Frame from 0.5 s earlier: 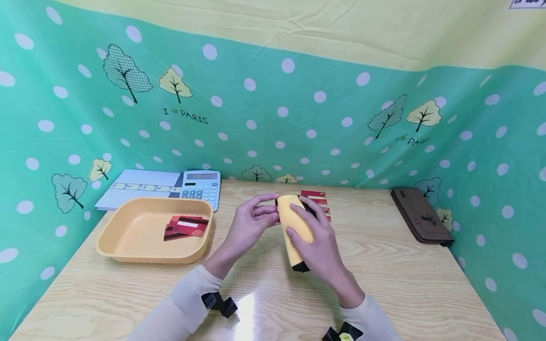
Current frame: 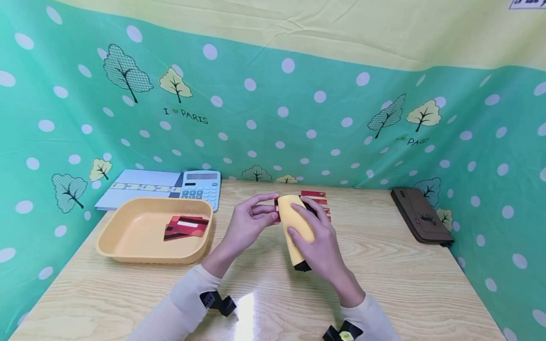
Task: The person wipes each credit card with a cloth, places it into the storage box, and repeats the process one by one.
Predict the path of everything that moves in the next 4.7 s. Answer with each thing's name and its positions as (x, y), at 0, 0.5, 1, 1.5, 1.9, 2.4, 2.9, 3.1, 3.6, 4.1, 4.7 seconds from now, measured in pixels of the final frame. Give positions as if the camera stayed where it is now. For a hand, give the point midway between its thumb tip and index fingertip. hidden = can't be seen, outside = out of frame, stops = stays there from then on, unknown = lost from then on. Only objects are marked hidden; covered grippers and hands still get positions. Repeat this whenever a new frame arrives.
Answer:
yellow cloth with black backing: (294, 232) (310, 224) (325, 217) (333, 215) (334, 215) (336, 215) (337, 214) (337, 214) (341, 213) (353, 211) (368, 209)
red credit card: (277, 210) (287, 207) (278, 202) (233, 198) (198, 201) (184, 216) (186, 223) (186, 223) (190, 225) stops
left hand: (274, 207) (272, 205) (257, 199) (211, 193) (174, 196) (161, 207) (165, 213) (165, 213) (166, 213) (209, 202) (281, 209)
right hand: (287, 219) (303, 209) (319, 203) (327, 199) (329, 199) (332, 198) (333, 198) (333, 197) (337, 197) (350, 194) (367, 191)

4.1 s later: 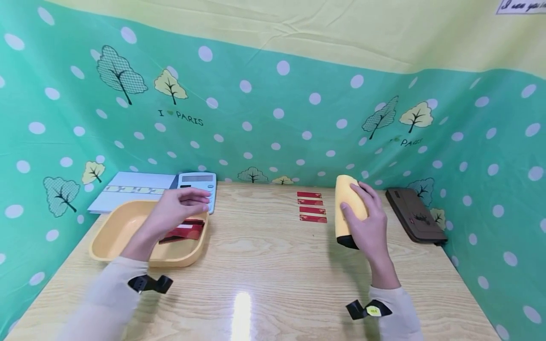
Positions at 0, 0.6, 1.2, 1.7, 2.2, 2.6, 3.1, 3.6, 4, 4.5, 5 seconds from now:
yellow cloth with black backing: (348, 211) (363, 209) (366, 209) (365, 209) (365, 209) (360, 209) (355, 210) (332, 214) (313, 221) (304, 225) (295, 229)
red credit card: (312, 214) (312, 214) (312, 214) (315, 214) (311, 213) (307, 211) (299, 194) (281, 195) (285, 197) (286, 202) (281, 205)
left hand: (205, 203) (278, 210) (299, 210) (302, 212) (299, 214) (293, 209) (283, 193) (265, 195) (267, 199) (274, 204) (276, 205)
right hand: (345, 194) (362, 192) (365, 191) (366, 191) (364, 191) (359, 192) (352, 193) (327, 199) (307, 208) (298, 211) (289, 217)

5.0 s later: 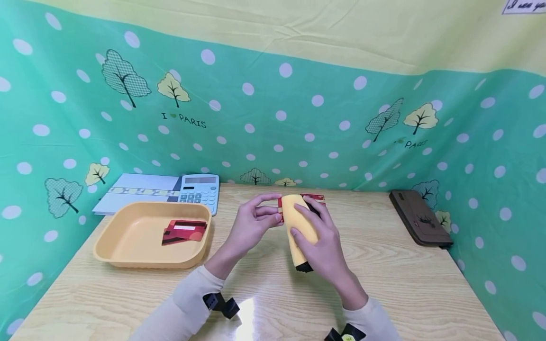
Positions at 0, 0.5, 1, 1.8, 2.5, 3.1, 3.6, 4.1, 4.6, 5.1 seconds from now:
yellow cloth with black backing: (297, 232) (307, 227) (324, 221) (329, 220) (330, 219) (330, 219) (326, 221) (312, 226) (301, 231) (295, 234)
left hand: (278, 208) (276, 208) (270, 203) (270, 204) (268, 204) (263, 200) (263, 198) (268, 202) (274, 207) (276, 207)
right hand: (291, 219) (301, 213) (318, 207) (324, 204) (326, 204) (326, 204) (321, 205) (306, 212) (294, 218) (289, 221)

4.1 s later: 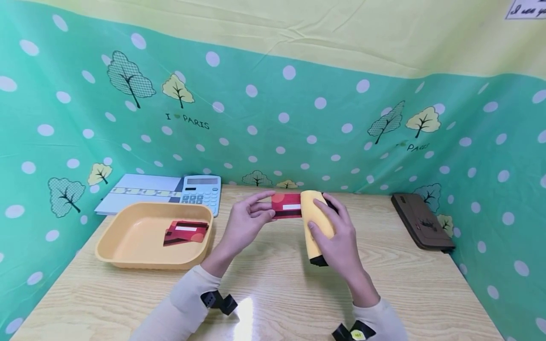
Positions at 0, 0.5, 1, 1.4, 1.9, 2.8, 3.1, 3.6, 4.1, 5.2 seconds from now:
yellow cloth with black backing: (315, 227) (304, 232) (298, 235) (312, 229) (330, 222) (337, 221) (337, 221) (337, 221) (338, 221) (342, 219)
red credit card: (288, 206) (284, 209) (282, 211) (289, 210) (291, 207) (222, 204) (199, 209) (181, 226) (183, 226) (192, 231)
left hand: (271, 204) (277, 208) (278, 208) (277, 208) (270, 204) (200, 200) (176, 206) (159, 221) (160, 222) (163, 212)
right hand: (309, 213) (297, 219) (292, 222) (305, 215) (325, 208) (332, 205) (332, 205) (332, 205) (333, 205) (338, 203)

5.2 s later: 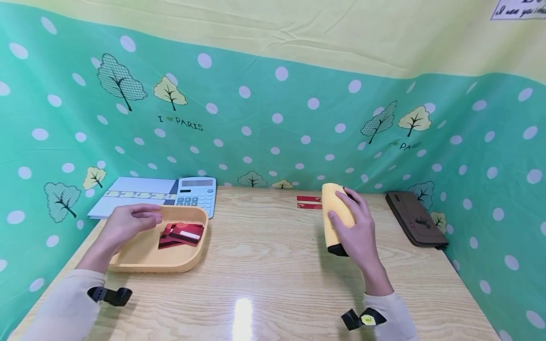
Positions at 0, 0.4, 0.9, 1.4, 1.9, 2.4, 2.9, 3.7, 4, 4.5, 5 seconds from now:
yellow cloth with black backing: (335, 219) (341, 218) (348, 217) (352, 216) (360, 214) (367, 214) (370, 213) (354, 214) (339, 215) (312, 225) (303, 229)
red credit card: (309, 202) (309, 202) (309, 202) (309, 202) (309, 202) (310, 202) (307, 202) (294, 200) (276, 200) (274, 204) (276, 207)
left hand: (157, 215) (203, 206) (270, 203) (290, 202) (296, 202) (298, 199) (295, 202) (278, 200) (261, 201) (257, 206) (262, 209)
right hand: (331, 203) (337, 201) (345, 200) (349, 199) (358, 198) (365, 197) (368, 196) (351, 197) (334, 200) (307, 210) (296, 216)

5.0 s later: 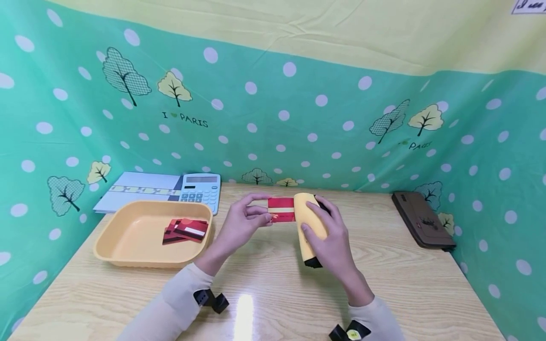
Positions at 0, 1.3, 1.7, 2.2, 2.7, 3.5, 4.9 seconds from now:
yellow cloth with black backing: (309, 230) (298, 234) (317, 227) (328, 223) (331, 221) (333, 221) (315, 228)
red credit card: (283, 209) (279, 214) (287, 210) (286, 207) (289, 219) (282, 212) (284, 209)
right hand: (302, 216) (292, 221) (311, 212) (322, 208) (326, 207) (328, 206) (310, 214)

